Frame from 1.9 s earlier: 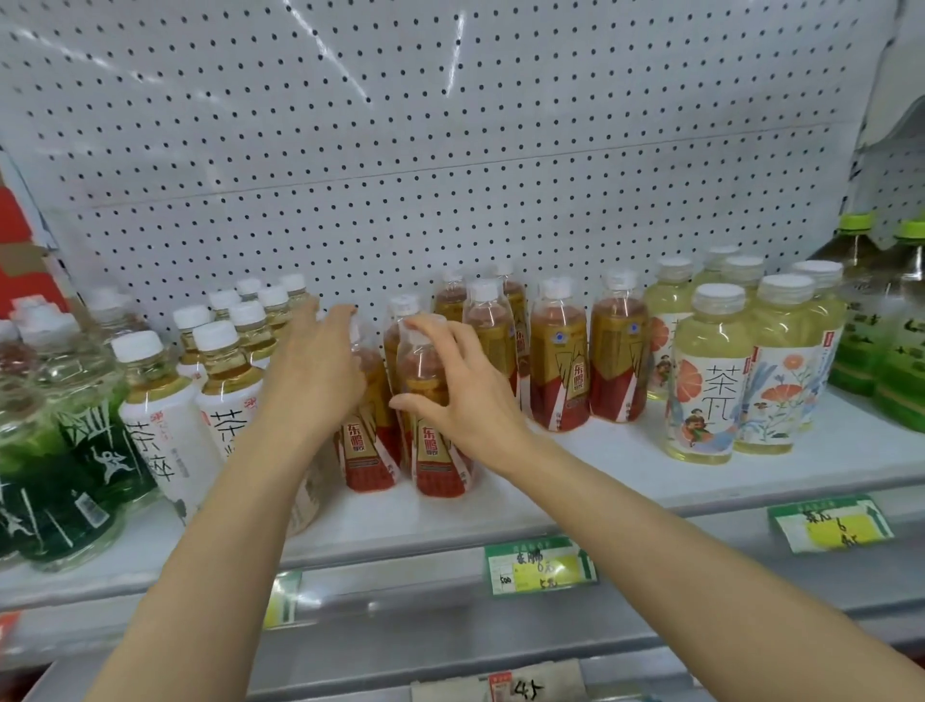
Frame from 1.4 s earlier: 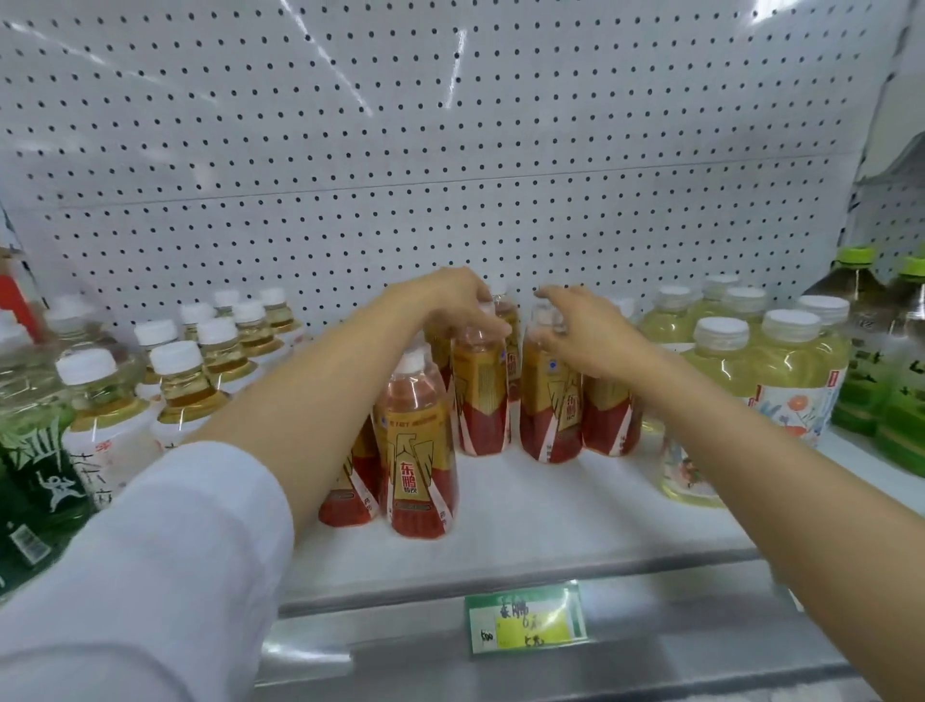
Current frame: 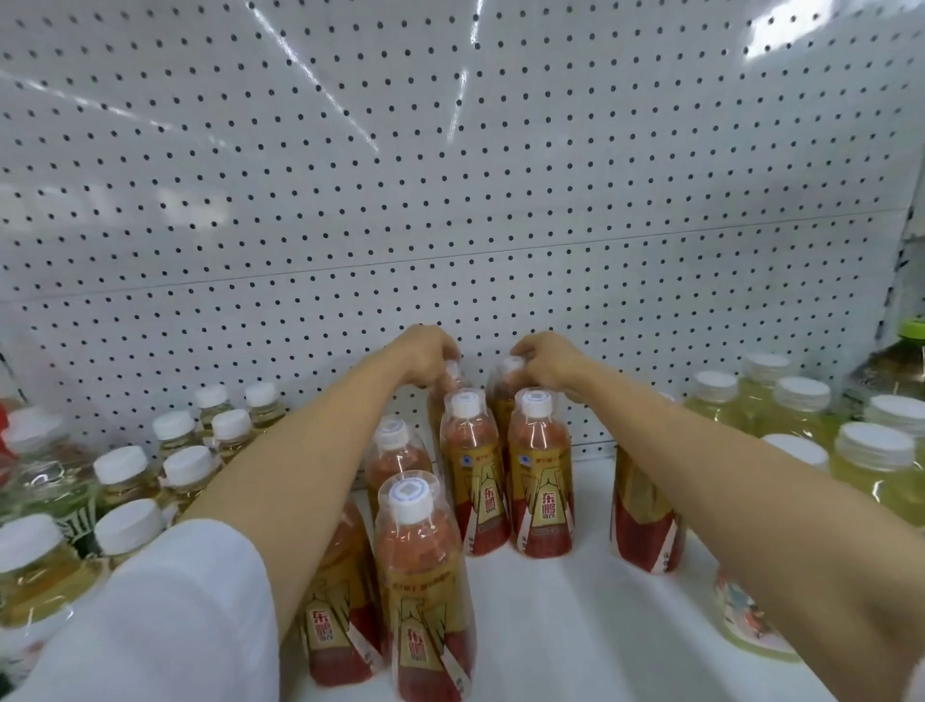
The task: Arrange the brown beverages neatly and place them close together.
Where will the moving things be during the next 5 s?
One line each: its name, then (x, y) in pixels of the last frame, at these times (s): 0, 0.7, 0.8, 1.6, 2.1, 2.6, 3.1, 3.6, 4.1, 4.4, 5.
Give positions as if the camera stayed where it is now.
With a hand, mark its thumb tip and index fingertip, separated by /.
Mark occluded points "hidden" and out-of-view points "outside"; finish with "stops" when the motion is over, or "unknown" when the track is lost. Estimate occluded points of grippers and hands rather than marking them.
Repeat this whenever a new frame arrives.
brown drink bottle with gold and red label: (340, 601) (340, 601) (340, 601) (340, 601) (340, 601) (340, 601) (340, 601) (340, 601) (331, 566) (396, 602) (579, 608)
brown drink bottle with gold and red label: (423, 593) (423, 593) (423, 593) (423, 593) (428, 610) (477, 600) (474, 563) (480, 537) (469, 489) stops
brown drink bottle with gold and red label: (395, 463) (395, 463) (395, 463) (395, 463) (395, 463) (395, 463) (395, 463) (395, 463) (395, 463) (395, 463) (400, 515)
brown drink bottle with gold and red label: (474, 475) (474, 475) (474, 475) (474, 475) (474, 475) (474, 475) (464, 395) (466, 392) (466, 396) (465, 400) (463, 407)
brown drink bottle with gold and red label: (541, 475) (541, 475) (541, 475) (541, 475) (541, 475) (541, 475) (541, 475) (525, 391) (526, 394) stops
brown drink bottle with gold and red label: (647, 499) (647, 499) (647, 499) (647, 499) (660, 498) (651, 588) (569, 564) (555, 531) (556, 534) (547, 470) (547, 470)
brown drink bottle with gold and red label: (445, 398) (468, 321) (487, 404) (485, 535) (485, 535) (485, 535) (471, 438) (469, 422) (469, 427) (469, 431) (469, 438)
brown drink bottle with gold and red label: (507, 394) (593, 327) (594, 422) (556, 531) (556, 531) (556, 531) (556, 531) (532, 442) (534, 435) (534, 431) (536, 424)
left hand: (451, 384)/(458, 352) (429, 184)/(469, 148) (455, 275)/(494, 237) (472, 432)/(473, 371) (463, 567)/(469, 494) (526, 608)/(434, 473) (507, 608)/(437, 550) (505, 571)/(440, 523) (391, 593)/(279, 578) (447, 637)/(361, 601) (425, 551)/(367, 478)
right hand: (517, 382)/(512, 357) (579, 189)/(592, 167) (571, 291)/(579, 265) (539, 422)/(554, 374) (628, 446)/(644, 404) (614, 530)/(652, 425) (530, 603)/(593, 515) (516, 560)/(577, 510) (537, 567)/(591, 509) (477, 673)/(490, 595) (564, 644)/(581, 562)

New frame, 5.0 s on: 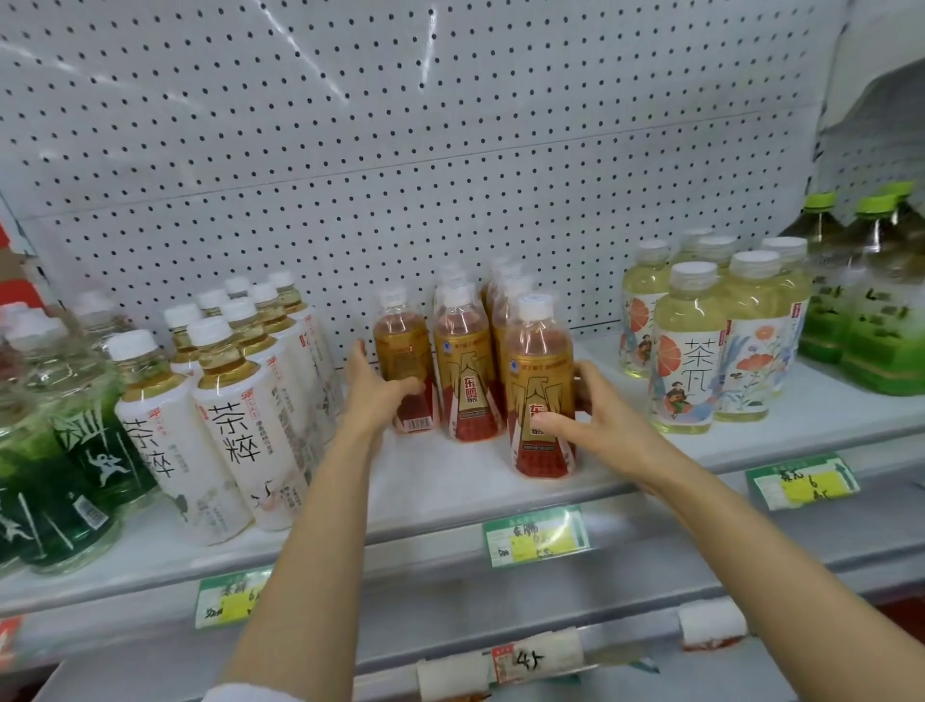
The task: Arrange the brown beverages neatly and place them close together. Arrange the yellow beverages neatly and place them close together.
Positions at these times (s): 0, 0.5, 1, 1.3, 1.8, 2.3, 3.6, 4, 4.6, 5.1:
brown drink bottle with gold and red label: (405, 362) (417, 405) (477, 399) (476, 399) (475, 402) (470, 411) (470, 411) (468, 405) (471, 398) (471, 398)
left hand: (426, 387)/(376, 343) (456, 447)/(426, 402) (529, 460)/(462, 410) (498, 458)/(470, 405) (431, 344)/(491, 356) (412, 310)/(470, 323) (413, 303)/(463, 328) (512, 445)/(449, 355) (500, 392)/(425, 362) (761, 346)/(659, 292)
right hand: (531, 414)/(544, 371) (553, 413)/(550, 371) (550, 419)/(547, 373) (545, 438)/(548, 374) (566, 327)/(521, 337) (567, 276)/(531, 300) (544, 287)/(506, 315) (521, 436)/(562, 341) (651, 423)/(660, 371) (816, 335)/(838, 281)

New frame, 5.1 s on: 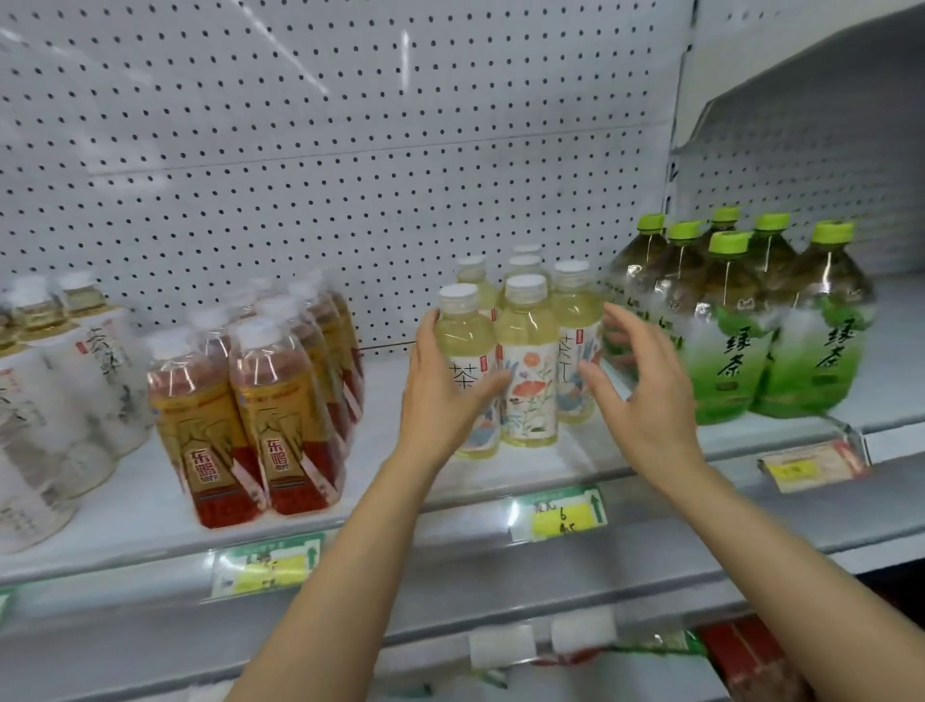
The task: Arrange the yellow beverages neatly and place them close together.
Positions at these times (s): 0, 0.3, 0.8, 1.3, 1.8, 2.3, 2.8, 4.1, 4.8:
yellow tea bottle with white cap: (467, 372) (444, 378) (405, 378) (402, 386) (402, 386) (402, 386) (402, 386) (402, 386) (397, 377)
yellow tea bottle with white cap: (528, 362) (529, 362) (509, 373) (460, 367) (450, 385) stops
yellow tea bottle with white cap: (575, 342) (575, 342) (575, 342) (575, 342) (569, 341) (578, 348) (575, 342) (540, 264) (540, 264)
yellow tea bottle with white cap: (526, 269) (526, 269) (526, 269) (526, 269) (526, 269) (529, 328) (518, 339) (519, 301) (519, 301)
yellow tea bottle with white cap: (528, 252) (528, 252) (528, 252) (528, 252) (528, 252) (528, 252) (528, 252) (521, 274) (528, 259)
left hand: (517, 373)/(445, 311) (479, 372)/(417, 322) (438, 372)/(370, 317) (488, 377)/(440, 265) (443, 380)/(459, 295) (530, 277)/(543, 254) (493, 304)/(525, 292) (479, 252)/(457, 234) (416, 323)/(389, 309)
right hand: (580, 363)/(605, 308) (535, 308)/(538, 257) (475, 306)/(512, 279) (442, 315)/(442, 280) (548, 290)/(576, 240) (571, 341)/(568, 289) (573, 334)/(562, 287) (534, 248)/(544, 238) (438, 328)/(429, 304)

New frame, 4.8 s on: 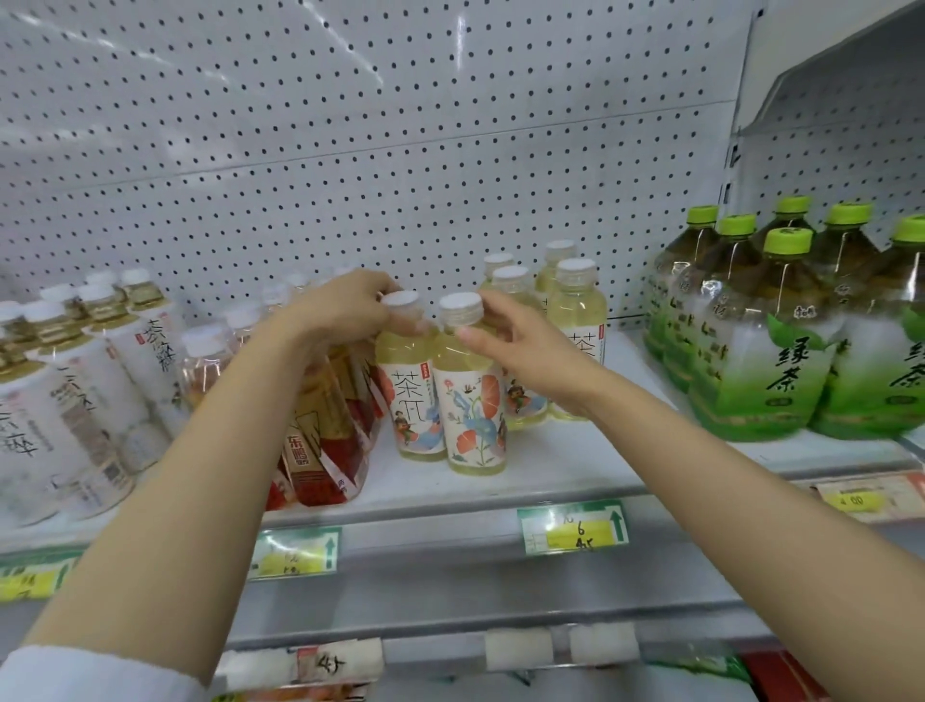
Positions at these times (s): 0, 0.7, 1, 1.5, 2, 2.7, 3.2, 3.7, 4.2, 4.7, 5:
yellow tea bottle with white cap: (413, 379) (485, 381) (506, 371) (524, 362) (505, 292) stops
yellow tea bottle with white cap: (470, 385) (584, 378) (584, 368) (586, 357) (569, 285) stops
yellow tea bottle with white cap: (497, 269) (497, 269) (497, 269) (497, 269) (497, 269) (466, 237) (458, 211) (515, 379) (526, 388) (520, 391) (518, 391)
yellow tea bottle with white cap: (558, 263) (558, 263) (558, 263) (558, 263) (558, 263) (575, 218) (646, 165) (597, 375) (600, 383) (590, 384) (589, 385)
left hand: (434, 326)/(410, 310) (518, 406)/(476, 331) (541, 401)/(495, 346) (520, 388)/(500, 348) (464, 252)/(449, 245) (461, 177)/(460, 185) (433, 98)/(460, 112) (506, 296)/(517, 277) (554, 384)/(491, 303) (476, 330)/(463, 312) (473, 306)/(511, 317)
right hand: (454, 332)/(449, 306) (559, 387)/(586, 307) (559, 389)/(594, 295) (578, 371)/(604, 286) (601, 233)/(611, 213) (570, 179)/(572, 172) (680, 33)/(648, 54) (609, 305)/(580, 293) (595, 393)/(626, 302) (639, 314)/(598, 312) (610, 311)/(565, 332)

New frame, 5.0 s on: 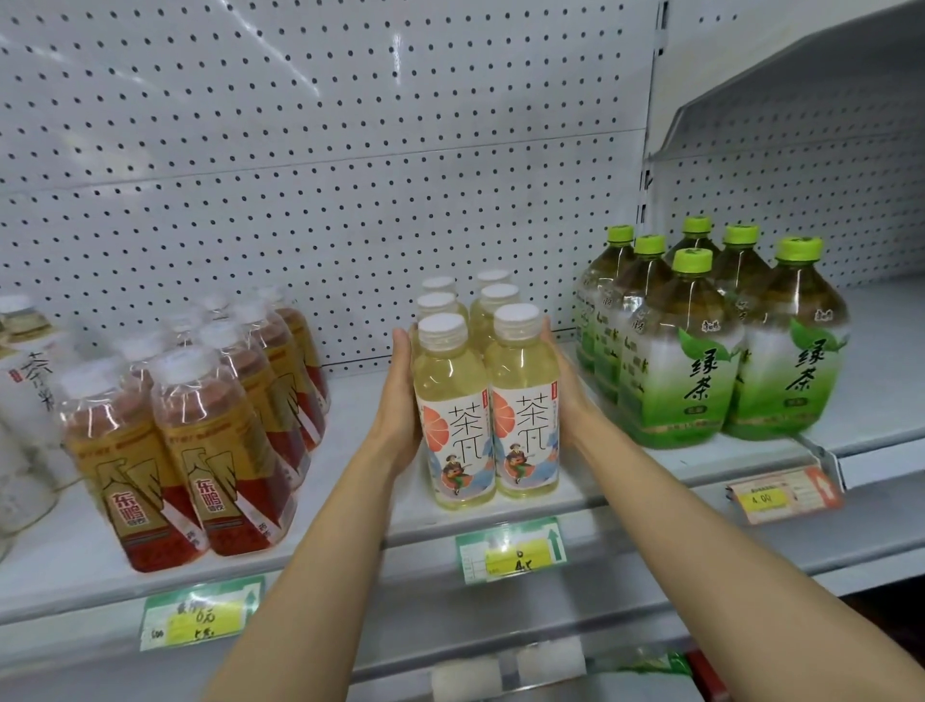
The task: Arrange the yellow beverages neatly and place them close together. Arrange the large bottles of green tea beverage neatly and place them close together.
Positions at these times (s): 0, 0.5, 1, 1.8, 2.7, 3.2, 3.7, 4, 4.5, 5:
large green tea bottle: (684, 350) (684, 350) (684, 350) (679, 353) (693, 363) (691, 363) (666, 367) (646, 365) (675, 362) (678, 362)
large green tea bottle: (786, 342) (786, 342) (786, 342) (794, 344) (782, 347) (804, 345) (758, 351) (756, 347) (768, 345) (768, 347)
large green tea bottle: (639, 294) (639, 294) (639, 294) (639, 294) (639, 294) (639, 294) (639, 294) (624, 258) (667, 255) (667, 255)
large green tea bottle: (739, 263) (739, 263) (739, 263) (739, 263) (739, 263) (709, 273) (698, 274) (710, 264) (744, 264) (744, 264)
left hand: (403, 328)/(445, 337) (407, 358)/(405, 330) (484, 412)/(378, 345) (682, 377)/(624, 309) (741, 363)/(645, 294) (744, 388)/(645, 293) (675, 318)/(583, 302) (601, 268)/(598, 279) (633, 285)/(579, 284) (715, 378)/(635, 303)
right hand: (540, 328)/(498, 350) (553, 329)/(519, 332) (568, 400)/(568, 356) (785, 363)/(859, 284) (796, 292)/(729, 309) (822, 244)/(752, 268) (748, 260)/(691, 280) (782, 262)/(717, 279) (873, 263)/(780, 265) (791, 357)/(805, 285)

